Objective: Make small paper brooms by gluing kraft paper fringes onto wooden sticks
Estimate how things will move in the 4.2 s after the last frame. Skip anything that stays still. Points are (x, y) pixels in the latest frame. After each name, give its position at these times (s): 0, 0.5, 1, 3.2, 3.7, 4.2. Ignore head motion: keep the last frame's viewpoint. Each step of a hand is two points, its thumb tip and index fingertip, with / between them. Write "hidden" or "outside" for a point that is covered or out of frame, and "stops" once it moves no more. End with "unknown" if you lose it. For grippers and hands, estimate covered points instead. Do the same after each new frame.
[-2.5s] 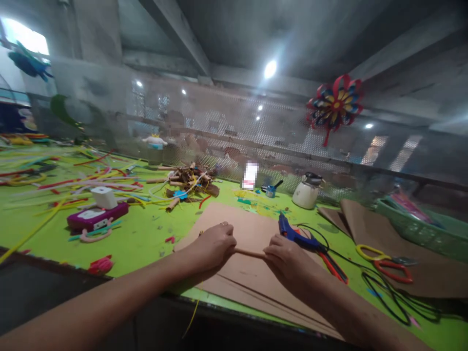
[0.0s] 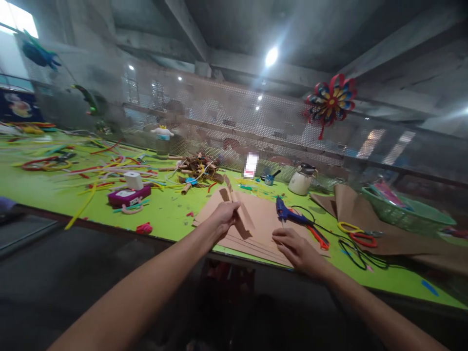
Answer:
small kraft paper sheet: (309, 237) (309, 237) (290, 231) (300, 232) hidden hidden
right hand: (279, 244)/(272, 244) (304, 224)/(290, 234) (293, 243)/(295, 249) (313, 243)/(313, 239) unknown

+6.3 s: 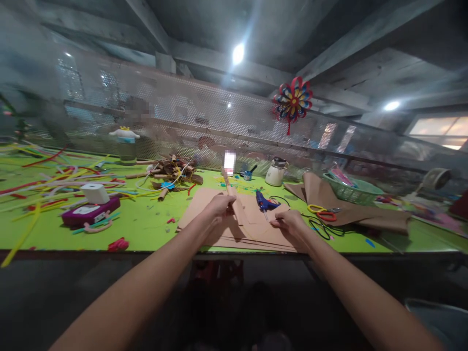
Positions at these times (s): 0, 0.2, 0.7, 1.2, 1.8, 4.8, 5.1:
kraft paper broom: (232, 197) (222, 198) (215, 198) (217, 201) (220, 198) stops
left hand: (239, 197)/(238, 199) (229, 201)/(230, 202) (224, 201)/(225, 203) (220, 200)/(221, 203) (225, 196)/(227, 199) unknown
right hand: (275, 210)/(275, 210) (285, 213)/(285, 220) (224, 214)/(225, 207) (225, 211)/(230, 217) (231, 212)/(230, 210) (233, 219)/(233, 219) (236, 218)/(233, 220)

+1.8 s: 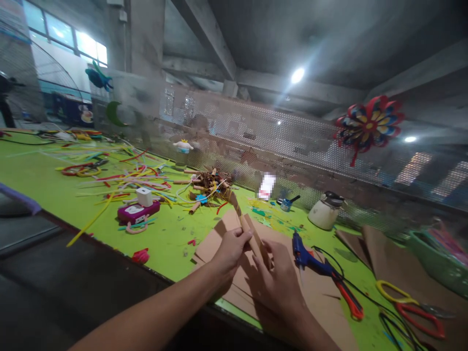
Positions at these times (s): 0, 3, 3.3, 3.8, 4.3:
right hand: (258, 258)/(258, 254) (259, 263)/(259, 262) (263, 263)/(260, 264) (262, 264)/(259, 263) (270, 269)/(266, 262)

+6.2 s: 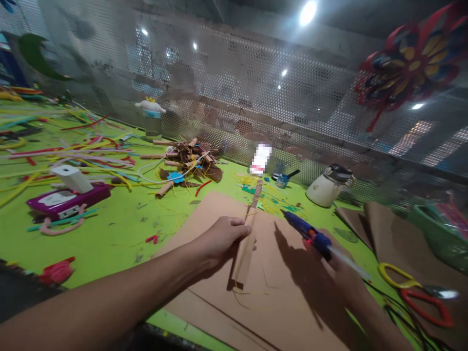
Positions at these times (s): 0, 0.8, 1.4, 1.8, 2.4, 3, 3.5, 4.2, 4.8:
kraft paper broom: (247, 236) (250, 239) (243, 239) (244, 246) (248, 244) (244, 229) (246, 234) stops
blue hot glue gun: (307, 233) (298, 241) (299, 258) stops
left hand: (253, 234)/(255, 234) (259, 244)/(261, 241) (247, 244)/(244, 241) (258, 247)/(251, 253) (254, 256)/(245, 255) (246, 233)/(252, 231) (250, 237)/(251, 237) (247, 243)/(243, 240) (245, 238)/(245, 236)
right hand: (309, 246)/(306, 242) (282, 232)/(274, 230) (288, 183)/(283, 183) (258, 209)/(256, 201) (280, 164)/(280, 172) (263, 185)/(263, 183) (264, 193)/(267, 184) (272, 172)/(269, 175) (255, 188)/(256, 184)

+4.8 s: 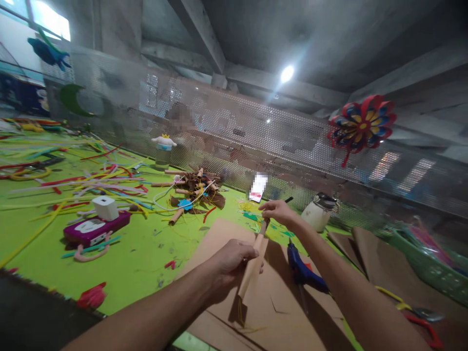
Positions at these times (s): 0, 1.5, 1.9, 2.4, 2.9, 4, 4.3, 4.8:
kraft paper broom: (254, 258) (252, 234) (259, 234) (259, 236) (256, 239) (252, 244) (251, 245) (252, 253)
left hand: (258, 260)/(259, 257) (257, 240)/(253, 242) (262, 235)/(262, 244) (263, 236)/(262, 243) (258, 231)/(258, 236) (256, 237)/(256, 238) (258, 242)/(256, 244) (260, 249)/(257, 252)
right hand: (262, 215)/(262, 211) (244, 260)/(248, 271) (257, 263)/(253, 270) (258, 263)/(256, 277) (255, 267)/(252, 281) (250, 278)/(253, 298) (311, 267)/(307, 269) (313, 279)/(307, 259)

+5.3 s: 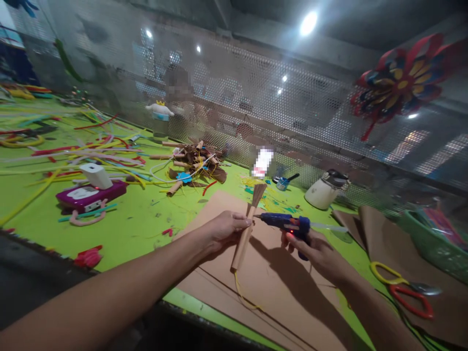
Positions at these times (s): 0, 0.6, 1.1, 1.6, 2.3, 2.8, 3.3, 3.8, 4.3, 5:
blue hot glue gun: (287, 223) (288, 220) (288, 222) (288, 224) (287, 224) (286, 226) (285, 231) (282, 235) stops
right hand: (290, 237)/(289, 246) (289, 231)/(291, 248) (291, 234)/(292, 249) (291, 236)/(293, 252) (290, 237)/(293, 253) (288, 238)/(294, 255) (288, 243)/(292, 260) (288, 247)/(292, 263) (286, 246)/(292, 263) (285, 250)/(288, 262)

